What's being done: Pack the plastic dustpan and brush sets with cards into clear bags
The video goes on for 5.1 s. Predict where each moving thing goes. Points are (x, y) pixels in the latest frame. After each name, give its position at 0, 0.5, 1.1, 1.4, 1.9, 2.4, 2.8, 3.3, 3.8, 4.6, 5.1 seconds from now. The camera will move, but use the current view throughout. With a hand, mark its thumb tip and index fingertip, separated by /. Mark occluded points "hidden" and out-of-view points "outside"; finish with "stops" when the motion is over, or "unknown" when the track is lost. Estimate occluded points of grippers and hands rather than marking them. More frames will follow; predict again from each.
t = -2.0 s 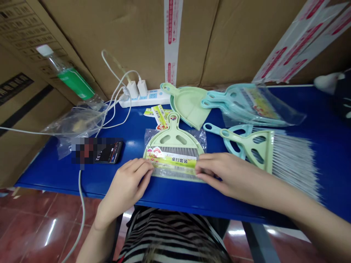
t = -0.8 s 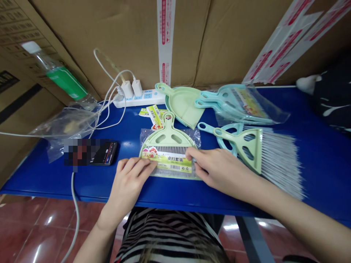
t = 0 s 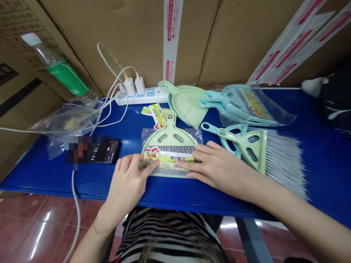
left hand: (140, 167)/(157, 161) (128, 166)/(146, 161) (137, 174)/(151, 160) (142, 174)/(155, 163) (152, 171)/(164, 163) (129, 164)/(147, 161) (130, 163)/(144, 161) (145, 158)/(145, 162) (140, 159)/(146, 161) (143, 160)/(147, 158) (157, 172)/(167, 163)
right hand: (184, 170)/(176, 164) (198, 167)/(195, 168) (194, 163)/(194, 167) (184, 173)/(178, 166) (179, 176)/(173, 166) (192, 172)/(192, 169) (193, 162)/(203, 167) (198, 160)/(202, 160) (200, 162)/(201, 160) (190, 156)/(189, 158) (175, 183)/(168, 162)

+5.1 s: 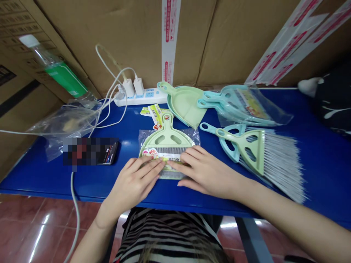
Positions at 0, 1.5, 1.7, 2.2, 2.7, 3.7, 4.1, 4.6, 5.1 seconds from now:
bagged green dustpan and brush set: (168, 148) (168, 149) (168, 149) (168, 152) (168, 154) (170, 152) (192, 136) (225, 113) (246, 99)
left hand: (156, 173)/(166, 164) (143, 163)/(147, 162) (145, 164)/(149, 163) (148, 170)/(152, 171) (148, 174)/(153, 174) (147, 190)/(172, 189) (136, 180)/(153, 175) (141, 179)/(158, 171) (146, 178)/(163, 169)
right hand: (174, 183)/(167, 163) (196, 159)/(197, 162) (199, 159)/(196, 161) (203, 158)/(200, 160) (194, 161)/(188, 140) (182, 171)/(178, 149) (220, 137)/(208, 117) unknown

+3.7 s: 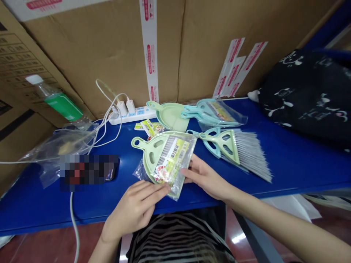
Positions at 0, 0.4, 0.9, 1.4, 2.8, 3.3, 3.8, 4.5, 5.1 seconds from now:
bagged green dustpan and brush set: (167, 156) (181, 141) (203, 121) (216, 109) stops
green dustpan: (172, 115) (172, 115) (172, 115) (172, 115) (172, 115) (177, 117) (171, 123) (170, 170) (172, 179)
green hand brush: (233, 146) (233, 146) (233, 146) (233, 146) (236, 153) (234, 153) (233, 153) (222, 153) (168, 168)
left hand: (152, 195)/(174, 188) (141, 186)/(156, 175) (145, 185)/(160, 174) (149, 183)/(163, 172) (153, 155)/(163, 144) (167, 130)/(169, 132) (159, 139)/(163, 142) (175, 204)/(181, 195) (126, 173)/(130, 159)
right hand: (179, 169)/(172, 154) (200, 138)/(191, 125) unknown

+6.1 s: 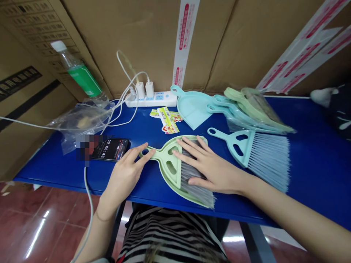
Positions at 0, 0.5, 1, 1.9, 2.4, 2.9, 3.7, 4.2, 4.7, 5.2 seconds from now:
green dustpan: (182, 169) (182, 168) (182, 168) (181, 168) (181, 168) (181, 168) (181, 168) (181, 168) (182, 168) (189, 172)
yellow-green label card: (167, 121) (167, 121) (167, 121) (165, 120) (178, 120) (201, 144) (196, 167) (196, 168) (197, 168) (203, 172)
left hand: (142, 159)/(154, 151) (138, 160)/(155, 151) (141, 158)/(152, 153) (140, 160)/(148, 157) (141, 160)/(150, 157) (141, 159)/(150, 156) (141, 159)/(150, 156) (141, 159)/(150, 156) (142, 159)/(151, 157) (144, 164)/(153, 163)
right hand: (183, 180)/(170, 152) (182, 177)/(168, 153) (183, 176)/(168, 155) (172, 134)/(169, 130) (186, 123)/(183, 124) (206, 160)/(199, 160) (193, 185)/(188, 143) (195, 186)/(188, 141) (195, 173)/(191, 139) (200, 152)/(193, 135)

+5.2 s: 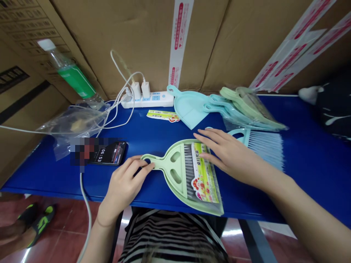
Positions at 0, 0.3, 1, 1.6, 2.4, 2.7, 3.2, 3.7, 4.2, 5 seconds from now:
green dustpan: (189, 173) (193, 176) (193, 177) (200, 166) (205, 167) (209, 172) (208, 174) (203, 171) (197, 174) (191, 175)
green hand brush: (184, 170) (188, 172) (188, 173) (196, 161) (199, 161) (203, 165) (201, 166) (198, 163) (191, 167) (186, 168)
yellow-green label card: (203, 173) (208, 176) (209, 178) (217, 168) (221, 169) (226, 174) (224, 174) (220, 173) (213, 177) (207, 177)
clear plastic bag: hidden hidden hidden (107, 133) (149, 154) (153, 151) (146, 149) (149, 148) (155, 153) (165, 162)
left hand: (143, 167)/(152, 165) (151, 174)/(155, 170) unknown
right hand: (198, 153)/(191, 135) (203, 142)/(192, 141) (208, 144)/(196, 146) (219, 136)/(209, 140) (221, 136)/(214, 141) (224, 138)/(217, 144) (222, 140)/(217, 147) (219, 139)/(213, 144) (215, 139)/(209, 147) (210, 141)/(206, 149)

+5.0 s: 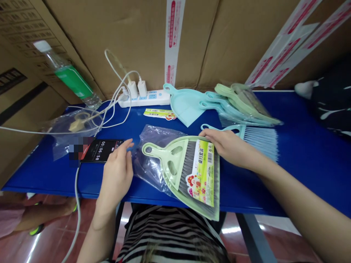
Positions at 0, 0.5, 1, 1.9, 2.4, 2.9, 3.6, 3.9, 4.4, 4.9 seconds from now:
green dustpan: (187, 171) (187, 174) (183, 173) (173, 169) (175, 165) (176, 163) (174, 158) (171, 155) (164, 156) (164, 156)
green hand brush: (182, 165) (182, 169) (179, 168) (169, 164) (171, 161) (172, 160) (170, 156) (168, 153) (161, 155) (161, 155)
yellow-green label card: (202, 173) (204, 177) (198, 176) (193, 171) (196, 165) (200, 168) (192, 158) (189, 155) (184, 156) (185, 156)
clear plastic bag: (162, 159) (162, 170) (168, 171) (164, 168) (166, 167) (167, 165) (167, 161) (164, 158) (171, 159) (171, 159)
left hand: (129, 153)/(134, 142) (133, 155)/(136, 147) (141, 160)/(147, 151) (131, 158)/(136, 149) (134, 159)/(138, 154) (134, 160)/(138, 154) (133, 159)/(137, 155) (131, 158)/(134, 154) (127, 158)/(130, 158) (126, 157)/(130, 159)
right hand: (205, 138)/(201, 145) (202, 139)/(198, 148) (197, 137)/(195, 147) (194, 139)/(187, 132) (189, 150)/(191, 136) (186, 146)/(186, 145) (190, 141)/(195, 134) (190, 145)/(194, 132) (191, 147)/(188, 142) (188, 151)/(180, 142)

